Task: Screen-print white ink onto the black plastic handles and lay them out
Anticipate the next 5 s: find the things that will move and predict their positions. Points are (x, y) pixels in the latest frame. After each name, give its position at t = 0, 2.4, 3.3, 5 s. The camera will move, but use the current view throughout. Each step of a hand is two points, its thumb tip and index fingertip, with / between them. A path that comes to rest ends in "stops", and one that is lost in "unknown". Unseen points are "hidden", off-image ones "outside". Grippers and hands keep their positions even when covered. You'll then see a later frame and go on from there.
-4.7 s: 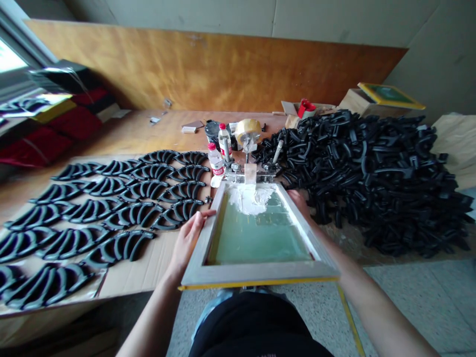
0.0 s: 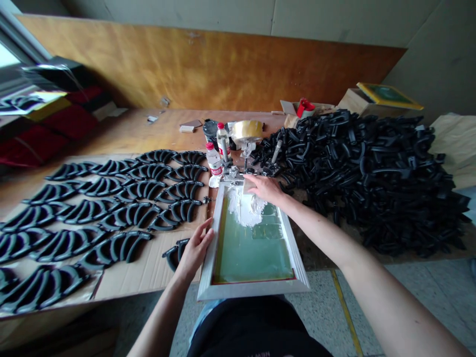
aluminium screen-printing frame with green mesh: (251, 241) (253, 239) (251, 237) (269, 189)
small ink-stained squeegee: (249, 184) (250, 179) (250, 216) (246, 172)
right hand: (249, 192)/(244, 178) (282, 191)/(281, 187) (253, 217)/(250, 219) (299, 200)/(297, 199)

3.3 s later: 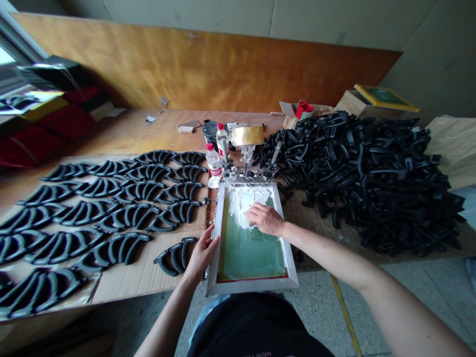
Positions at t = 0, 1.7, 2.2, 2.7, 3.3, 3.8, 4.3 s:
aluminium screen-printing frame with green mesh: (251, 238) (270, 190) (270, 190) (255, 234) (250, 236) (251, 237) (271, 188)
small ink-stained squeegee: (251, 217) (247, 173) (247, 173) (247, 173) (250, 221) (248, 204) (246, 166)
curved black plastic handle: hidden (300, 201) (250, 213) hidden hidden hidden (255, 214)
right hand: (253, 218)/(250, 219) (299, 200)/(296, 200) (250, 218)/(249, 218) (281, 193)/(279, 192) (257, 218)/(253, 221) (248, 208)/(245, 203) (276, 193)/(277, 191)

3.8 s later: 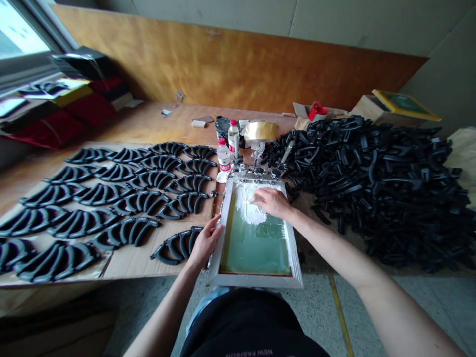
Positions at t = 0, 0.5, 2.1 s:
aluminium screen-printing frame with green mesh: (257, 233) (281, 186) (291, 179)
small ink-stained squeegee: (257, 199) (257, 163) (257, 163)
curved black plastic handle: hidden (261, 211) (150, 265)
left hand: (224, 225)/(220, 216) (213, 177)/(221, 175) (156, 263)/(162, 276)
right hand: (255, 204)/(253, 199) (283, 193)/(285, 191) (256, 216)/(251, 212)

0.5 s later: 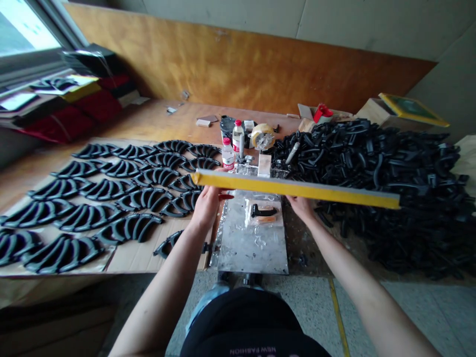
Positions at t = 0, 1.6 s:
aluminium screen-printing frame with green mesh: (286, 186) (296, 180)
curved black plastic handle: (263, 211) (152, 261)
left hand: (219, 175)/(226, 174) (158, 259)/(164, 272)
right hand: (287, 193)/(288, 192) (258, 216)/(253, 212)

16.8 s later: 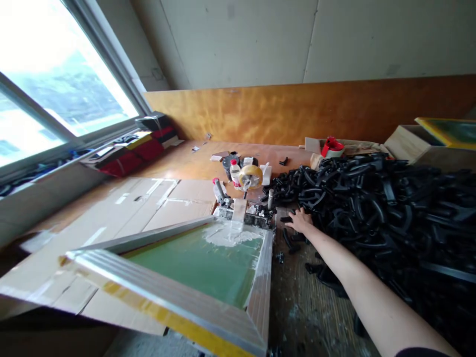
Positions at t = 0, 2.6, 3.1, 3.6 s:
red-capped bottle of yellowish liquid: (235, 173) (183, 166) (62, 282) outside
curved black plastic handle: (287, 219) hidden (229, 271) (229, 271)

